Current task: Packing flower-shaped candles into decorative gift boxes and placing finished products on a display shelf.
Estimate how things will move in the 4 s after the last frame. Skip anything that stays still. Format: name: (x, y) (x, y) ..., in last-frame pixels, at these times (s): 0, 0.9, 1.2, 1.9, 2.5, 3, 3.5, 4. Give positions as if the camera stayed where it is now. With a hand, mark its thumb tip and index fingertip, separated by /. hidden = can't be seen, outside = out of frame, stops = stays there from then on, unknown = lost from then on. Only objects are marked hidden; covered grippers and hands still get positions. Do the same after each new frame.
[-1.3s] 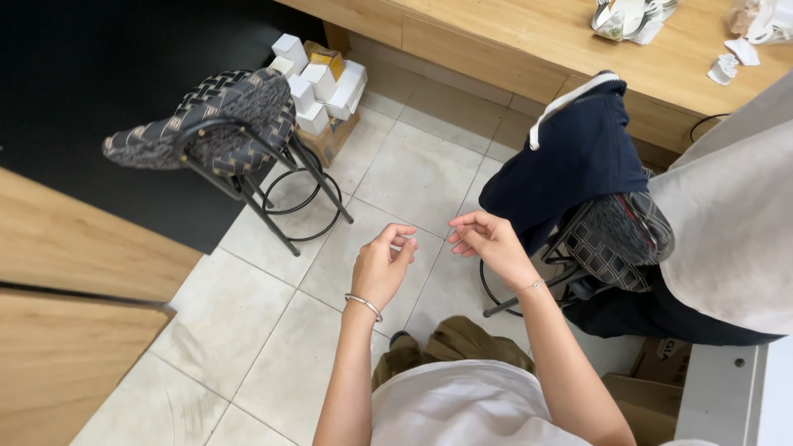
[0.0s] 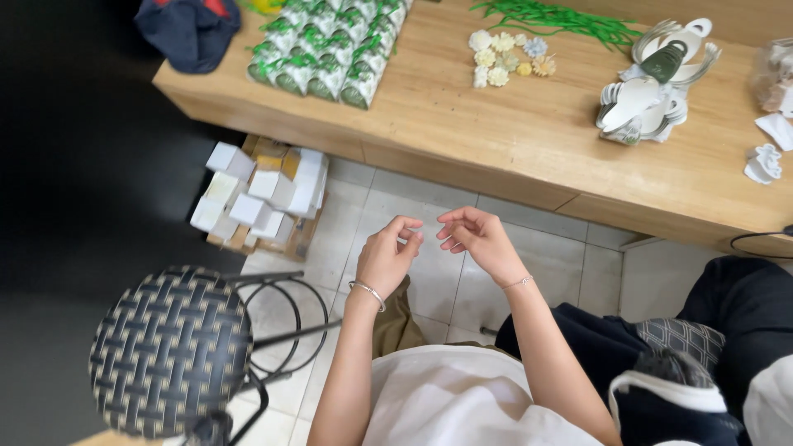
green and white gift box with green ribbon: hidden outside outside outside outside outside (409, 44) (404, 75)
left hand: (421, 235)/(418, 227) (398, 83)/(399, 80) (389, 77)/(388, 75) (393, 91)/(389, 87) (390, 93)/(386, 89) (400, 59)/(388, 46) (413, 55)/(395, 34) (406, 90)/(402, 65)
right hand: (454, 227)/(441, 220) (457, 67)/(449, 66) (472, 39)/(465, 38) outside outside outside (425, 34)/(424, 35) (411, 83)/(417, 68)

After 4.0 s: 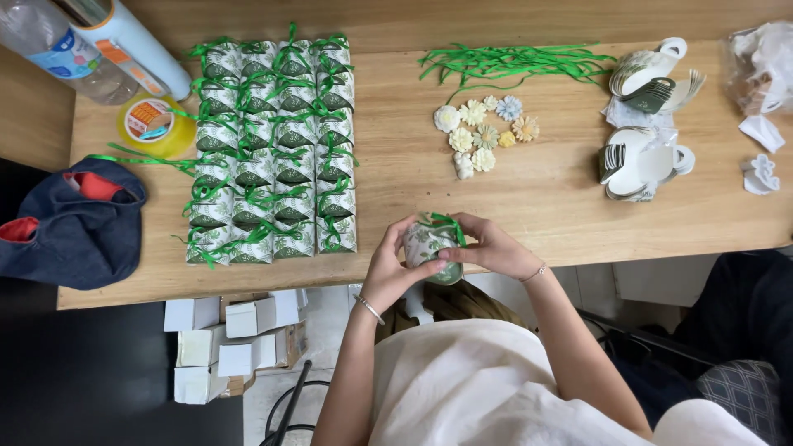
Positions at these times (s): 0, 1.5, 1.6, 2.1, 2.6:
green and white gift box with green ribbon: (434, 249) (374, 70) stops
cream flower-shaped candle: (483, 160) (483, 160) (483, 160) (490, 170) (493, 187)
left hand: (441, 263)/(413, 216) (441, 261)/(431, 248) (460, 259)/(451, 247) (487, 269)/(477, 257) (493, 229)/(473, 213)
right hand: (444, 253)/(437, 220) (487, 169)/(494, 160) (495, 182)/(505, 172) (481, 186)/(500, 161) (502, 201)/(492, 173)

